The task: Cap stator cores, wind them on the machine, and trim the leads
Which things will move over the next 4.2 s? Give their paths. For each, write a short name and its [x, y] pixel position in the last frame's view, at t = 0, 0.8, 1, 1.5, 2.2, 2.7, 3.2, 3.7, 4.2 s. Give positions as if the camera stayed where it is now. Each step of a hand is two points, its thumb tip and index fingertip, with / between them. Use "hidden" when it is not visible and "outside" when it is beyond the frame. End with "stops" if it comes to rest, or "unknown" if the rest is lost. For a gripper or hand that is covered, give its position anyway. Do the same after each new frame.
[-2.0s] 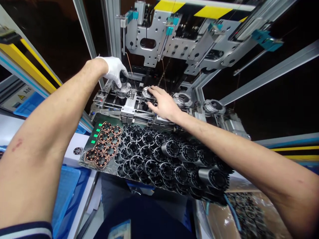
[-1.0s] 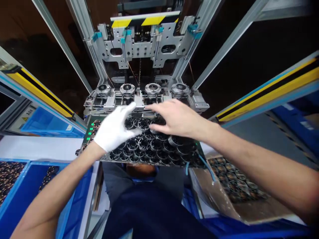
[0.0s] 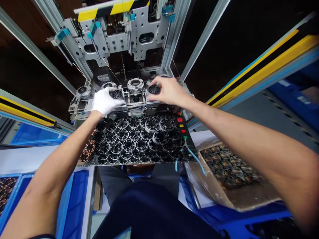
steel stator core with black caps: [116, 94] [118, 94] [116, 91] [122, 126] [125, 120] [133, 73] [136, 76] [139, 78] [137, 83]
steel stator core with black caps: [155, 90] [154, 91] [156, 86] [148, 116] [148, 119] [165, 68] [165, 74] [164, 78] [163, 83]
left hand: [124, 102]/[116, 91] [125, 98]/[118, 86] [124, 100]/[119, 88] [134, 136]/[124, 107] [133, 130]/[125, 102] [135, 81]/[132, 68] unknown
right hand: [148, 97]/[149, 87] [149, 95]/[153, 83] [149, 94]/[154, 83] [146, 121]/[150, 97] [148, 127]/[155, 97] [155, 79]/[159, 65] [164, 83]/[162, 72] [162, 90]/[158, 73] [162, 98]/[159, 75]

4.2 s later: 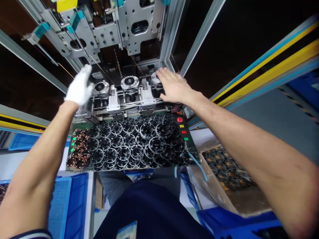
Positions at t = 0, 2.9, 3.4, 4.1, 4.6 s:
copper-wound stator: [72, 162] [112, 218] [126, 218] [130, 205] hidden
left hand: [99, 85]/[93, 69] [122, 225]/[124, 205] outside/[134, 223] [140, 211]/[135, 199] unknown
right hand: [159, 97]/[155, 71] [181, 202]/[171, 199] [142, 222]/[132, 217] [143, 215]/[141, 218] [146, 222]/[143, 221]

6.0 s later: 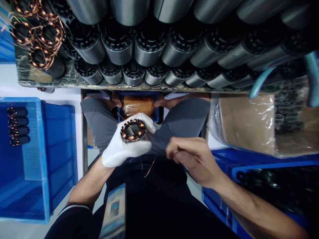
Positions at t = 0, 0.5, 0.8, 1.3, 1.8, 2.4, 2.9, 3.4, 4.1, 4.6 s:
copper-wound stator: [134, 131] [141, 140] [146, 143] [146, 154] [143, 148] [149, 162] [163, 152] [173, 151] [164, 155] [164, 154]
left hand: [156, 147]/[150, 134] [159, 149]/[154, 133] [163, 149]/[159, 119] [161, 153]/[155, 141] [154, 148]/[154, 138] [161, 163]/[162, 151] [167, 173]/[160, 155] [172, 153]/[174, 154] [170, 163]/[171, 157] [164, 159]/[168, 142]
right hand: [163, 155]/[172, 165] [146, 160]/[159, 171] [159, 142]/[156, 141] [154, 135]/[163, 138] [168, 144]/[158, 145] [163, 154]/[179, 163] [176, 150]/[186, 161] [190, 156]/[195, 161] [184, 160]/[210, 168] [184, 156]/[201, 161]

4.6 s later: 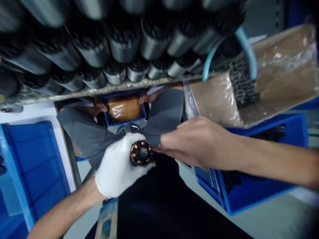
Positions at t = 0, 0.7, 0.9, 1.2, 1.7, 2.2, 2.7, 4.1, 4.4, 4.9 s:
copper-wound stator: [142, 153] hidden outside outside stops
copper-wound stator: outside outside outside outside [22, 111] [75, 144] [109, 138] [113, 162] [104, 155] [128, 157]
left hand: [144, 157]/[143, 140] [36, 119]/outside [25, 101]/outside [11, 91]/outside unknown

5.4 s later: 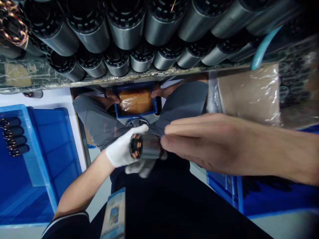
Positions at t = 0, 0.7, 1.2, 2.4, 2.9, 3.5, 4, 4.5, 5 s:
copper-wound stator: [146, 147] [157, 139] [157, 148] hidden hidden hidden hidden hidden hidden
copper-wound stator: outside outside outside outside outside [84, 124] [76, 112] [121, 125] [118, 125]
left hand: [156, 143]/[155, 152] [166, 145]/[161, 145] [162, 150]/[166, 142] [18, 74]/outside outside [121, 142]/[113, 112] [105, 115]/[103, 104] [132, 132]/[139, 110] [131, 119]/[128, 116]
right hand: [162, 141]/[194, 153] [188, 166]/[192, 155] [184, 161]/[193, 146] unknown

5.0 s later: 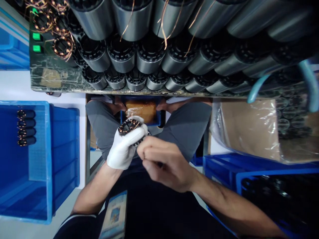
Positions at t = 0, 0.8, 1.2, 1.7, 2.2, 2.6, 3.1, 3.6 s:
copper-wound stator: [132, 130] [138, 159] [136, 150] [147, 160] [159, 145] [156, 162] [160, 168] [163, 164]
left hand: [145, 127]/[141, 124] [156, 157]/[145, 140] [146, 148]/[146, 140] [149, 154]/[153, 147] [156, 156]/[155, 163] [163, 171]/[165, 164] [166, 168]/[169, 169] [165, 164]/[168, 160]
right hand: [145, 167]/[162, 176] [148, 133]/[158, 137] [163, 142]/[156, 141] [156, 149]/[159, 155] [168, 154]/[185, 163] [182, 166]/[182, 172] [176, 168]/[198, 177] [177, 166]/[195, 176]

